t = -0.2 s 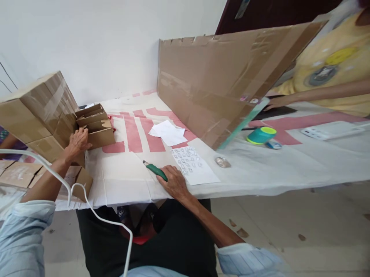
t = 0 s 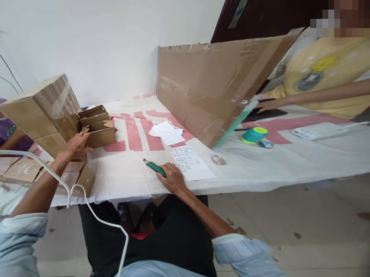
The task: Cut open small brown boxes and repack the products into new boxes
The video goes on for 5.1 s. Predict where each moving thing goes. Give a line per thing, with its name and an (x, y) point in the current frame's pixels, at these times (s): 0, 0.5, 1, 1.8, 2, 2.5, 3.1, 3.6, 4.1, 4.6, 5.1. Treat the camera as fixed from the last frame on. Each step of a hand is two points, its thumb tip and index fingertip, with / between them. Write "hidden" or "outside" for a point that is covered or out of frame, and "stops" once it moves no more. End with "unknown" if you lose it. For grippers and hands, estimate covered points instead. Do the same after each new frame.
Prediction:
small brown cardboard box: (72, 178) (72, 178) (71, 182) (112, 186) (113, 184) (124, 183) (131, 186) (129, 185) (131, 182) (132, 190) (132, 191)
green utility knife: (155, 168) (155, 168) (155, 169) (157, 168) (157, 169) (162, 172) (168, 177) (167, 175) (163, 181) stops
small white label sticker: hidden hidden hidden hidden hidden hidden (100, 189) (100, 189) (100, 189) (100, 189) (117, 180)
left hand: (91, 148)/(90, 135) (74, 190)/(84, 162) (71, 190)/(84, 164) (105, 185)/(95, 153) (94, 193)/(84, 162) (110, 200)/(94, 170) (125, 205)/(102, 174) (122, 203)/(102, 173) (124, 200)/(107, 171) (136, 199)/(113, 170) (138, 199)/(115, 170)
right hand: (159, 172)/(158, 171) (158, 172)/(159, 171) (159, 172)/(158, 171) (159, 172)/(159, 170) (159, 172)/(159, 170) (161, 173)/(160, 171) (162, 175)/(162, 175) (162, 175)/(160, 172) (156, 153)/(150, 152) (115, 175)/(116, 175) (116, 175)/(117, 176)

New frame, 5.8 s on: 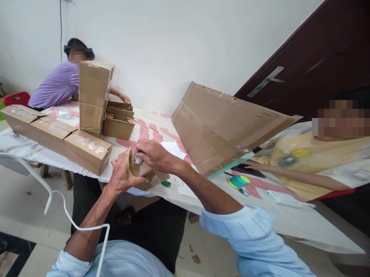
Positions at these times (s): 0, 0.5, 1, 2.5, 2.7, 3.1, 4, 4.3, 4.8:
small brown cardboard box: (147, 171) (145, 164) (138, 161) (131, 165) (131, 165) (135, 169) (138, 173) (138, 173) (138, 176)
green utility knife: (166, 183) (166, 183) (166, 183) (166, 183) (166, 183) (166, 183) (169, 167) (170, 163) (141, 160)
small white label sticker: (138, 159) (175, 150) (207, 177) (196, 179) (196, 180) hidden hidden hidden hidden
left hand: (147, 181)/(136, 149) (135, 174)/(128, 148) (127, 167)/(119, 144) (119, 174)/(112, 152) (122, 174)/(112, 150) (122, 177)/(113, 152) (119, 182)/(117, 162) stops
right hand: (137, 151)/(139, 158) (174, 147)/(175, 148) (206, 178)/(205, 178) (198, 181)/(191, 179) (199, 180)/(191, 177) (166, 171)/(161, 168) (159, 177)/(157, 175) (171, 166)/(167, 164) (141, 160)/(138, 163)

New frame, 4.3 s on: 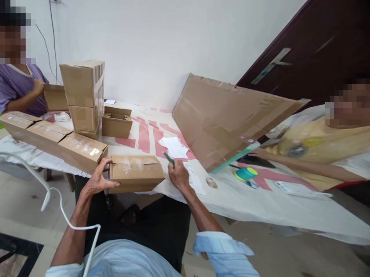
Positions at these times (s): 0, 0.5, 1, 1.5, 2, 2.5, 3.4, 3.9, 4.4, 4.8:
green utility knife: (169, 159) (136, 159) (132, 158) (140, 156) (173, 158) (166, 179) stops
left hand: (119, 183)/(115, 161) (119, 184)/(116, 161) (120, 183)/(117, 162) (118, 182)/(116, 161) (116, 181)/(112, 151) (118, 179)/(110, 148) (116, 177)/(111, 151) (119, 182)/(112, 152) (118, 181)/(112, 152) (114, 182)/(109, 153)
right hand: (171, 162)/(167, 161) (137, 159)/(134, 162) (132, 158)/(134, 160) (141, 156)/(144, 157) (173, 161)/(169, 158) (151, 159)/(147, 157) (146, 181)/(140, 180) (155, 165)/(156, 167) (138, 174)/(131, 167) (133, 177)/(125, 168)

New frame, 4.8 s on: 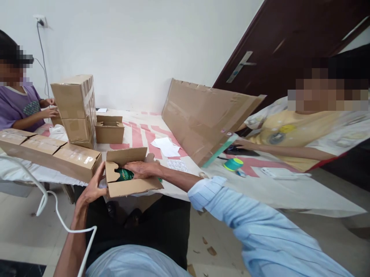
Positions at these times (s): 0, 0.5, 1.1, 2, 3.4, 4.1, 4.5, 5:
small brown cardboard box: (132, 175) (133, 174) (134, 172) (134, 172) (136, 162) (148, 155) (155, 159) (143, 146)
green product can: (125, 174) (131, 159) (139, 142) (123, 132) (110, 114) (116, 133) (117, 131) (118, 129)
left hand: (112, 188)/(106, 161) (118, 181)/(109, 154) (115, 161)/(109, 144) (126, 144)/(115, 131) (113, 120)/(104, 113) (119, 139)/(116, 129) unknown
right hand: (131, 182)/(122, 174) (135, 170)/(129, 149) (146, 140)/(139, 132) unknown

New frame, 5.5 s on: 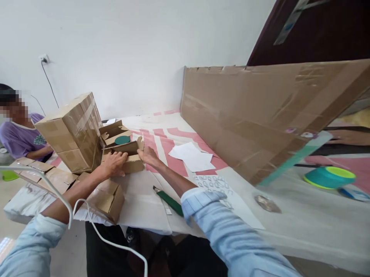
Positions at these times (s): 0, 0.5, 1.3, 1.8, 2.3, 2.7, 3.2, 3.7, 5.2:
small brown cardboard box: (124, 158) (117, 149) (115, 143) (115, 142) (116, 143) (116, 141) (114, 143) stops
small brown cardboard box: (104, 199) (104, 199) (104, 199) (104, 199) (104, 199) (104, 199) (104, 199) (102, 194) (110, 221)
green utility knife: (169, 201) (169, 201) (167, 198) (154, 162) (133, 140) (139, 136) (175, 190) (181, 196) (181, 196)
small white label sticker: (168, 211) (168, 211) (168, 211) (168, 211) (168, 211) (168, 211) (168, 211) (171, 208) (178, 246)
left hand: (122, 176)/(127, 158) (119, 151)/(120, 150) (110, 154)/(112, 145) (109, 156)/(113, 148) (112, 159)/(115, 152) (115, 154)/(117, 146) (112, 167)/(110, 155) (93, 202)/(101, 177) (180, 240)/(175, 238)
right hand: (138, 150)/(139, 156) (161, 184)/(161, 181) (169, 201)/(170, 200) (154, 165)/(155, 167) (130, 137)/(132, 139) (137, 134)/(140, 138) (178, 195)/(172, 188) (169, 205)/(170, 212) (176, 241)/(175, 241)

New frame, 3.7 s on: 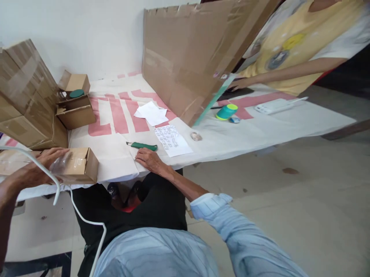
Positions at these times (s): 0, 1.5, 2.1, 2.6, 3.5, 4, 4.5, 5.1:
small brown cardboard box: (72, 166) (78, 178) (78, 178) hidden hidden (94, 171) (99, 173) (99, 177)
green utility knife: (143, 146) (143, 146) (143, 146) (143, 146) (143, 146) (143, 146) (143, 146) (150, 153)
small white label sticker: (136, 159) (140, 178) (171, 153) (180, 135) (179, 139) hidden hidden hidden
left hand: (64, 175)/(68, 151) (142, 174)/(139, 175) (128, 166)/(127, 161) unknown
right hand: (135, 158)/(136, 163) (139, 176)/(139, 177) (171, 151)/(168, 155) (181, 137)/(179, 140) (181, 138)/(178, 140) (181, 141)/(179, 145) (173, 139)/(172, 140) (149, 153)/(149, 151)

